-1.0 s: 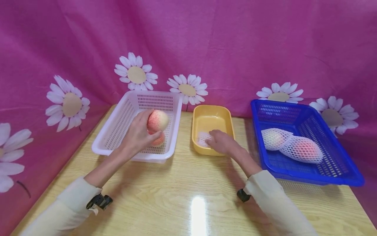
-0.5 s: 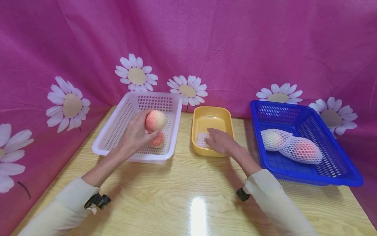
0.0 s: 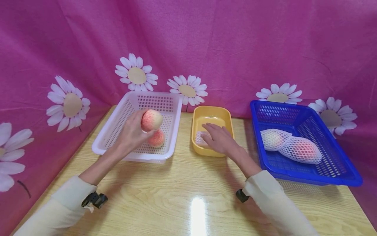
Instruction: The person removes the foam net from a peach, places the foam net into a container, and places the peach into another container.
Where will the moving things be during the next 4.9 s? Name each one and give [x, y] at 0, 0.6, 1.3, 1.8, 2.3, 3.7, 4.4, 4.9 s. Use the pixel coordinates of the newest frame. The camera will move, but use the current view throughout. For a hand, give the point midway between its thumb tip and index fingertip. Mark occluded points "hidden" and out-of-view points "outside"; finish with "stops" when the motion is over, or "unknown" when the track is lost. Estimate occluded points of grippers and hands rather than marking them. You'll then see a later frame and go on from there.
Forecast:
pink and yellow peach: [152, 121] [149, 120] [145, 122] [145, 124] [142, 124] [137, 126] [136, 133] [137, 136]
left hand: [155, 121] [153, 120] [149, 122] [148, 124] [146, 124] [141, 124] [141, 132] [143, 135]
right hand: [204, 129] [188, 135] [175, 145] [170, 148] [167, 150] [166, 153] stops

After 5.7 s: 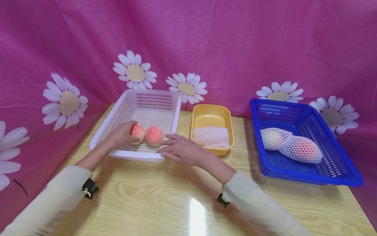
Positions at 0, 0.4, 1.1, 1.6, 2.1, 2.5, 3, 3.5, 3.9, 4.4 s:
left hand: [143, 131] [142, 130] [142, 126] [144, 119] [151, 117] [160, 117] [173, 116] [183, 118] [191, 121] [202, 123]

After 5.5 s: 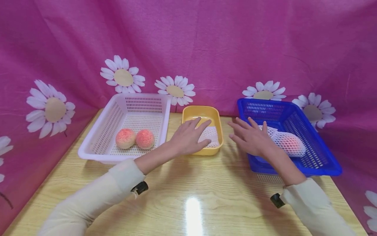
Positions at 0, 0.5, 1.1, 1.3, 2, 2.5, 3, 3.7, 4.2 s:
left hand: [212, 130] [219, 134] [228, 137] [232, 139] [244, 144] [254, 150] [261, 154] [266, 157] [268, 158]
right hand: [229, 128] [237, 130] [245, 132] [248, 132] [254, 134] [261, 135] [267, 138] [276, 140] [279, 140]

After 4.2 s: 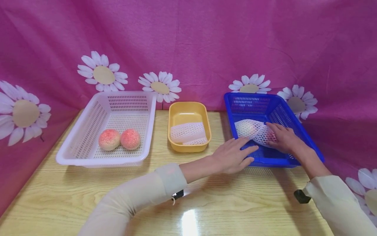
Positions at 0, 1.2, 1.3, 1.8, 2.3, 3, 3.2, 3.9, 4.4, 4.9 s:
pink peach in white foam net: [270, 136] [268, 137] [268, 137] [269, 137] [273, 134] [278, 129] [279, 127] [283, 122] [284, 118] [282, 114]
right hand: [265, 133] [268, 136] [268, 137] [271, 139] [275, 136] [279, 131] [280, 128] [282, 122] [283, 118] [283, 114]

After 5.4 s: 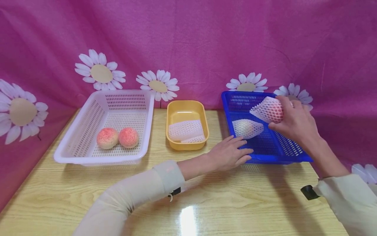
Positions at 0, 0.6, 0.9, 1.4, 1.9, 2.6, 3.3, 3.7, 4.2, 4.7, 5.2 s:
pink peach in white foam net: [269, 110] [259, 111] [254, 112] [245, 114] [241, 117] [233, 119] [224, 122] [218, 125] [211, 129] [205, 136] [201, 142]
left hand: [250, 153] [245, 146] [240, 143] [229, 140] [222, 139] [210, 136] [197, 134] [192, 133] [184, 134] [181, 137] [183, 141]
right hand: [272, 111] [261, 111] [256, 112] [247, 115] [243, 116] [236, 118] [225, 121] [220, 123] [213, 129] [206, 136] [204, 141]

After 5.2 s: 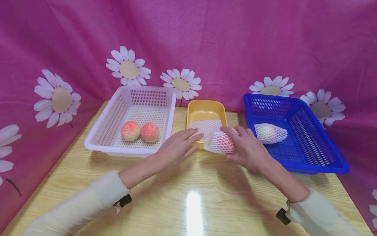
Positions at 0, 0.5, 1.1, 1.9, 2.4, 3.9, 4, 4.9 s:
pink peach in white foam net: [221, 143] [217, 149] [213, 157] [210, 162] [210, 163] [214, 160] stops
left hand: [203, 140] [204, 145] [203, 150] [202, 153] [200, 153] [193, 155] [191, 156] [178, 160]
right hand: [224, 142] [221, 148] [216, 155] [212, 159] [213, 159] [228, 159] [230, 159] [242, 166]

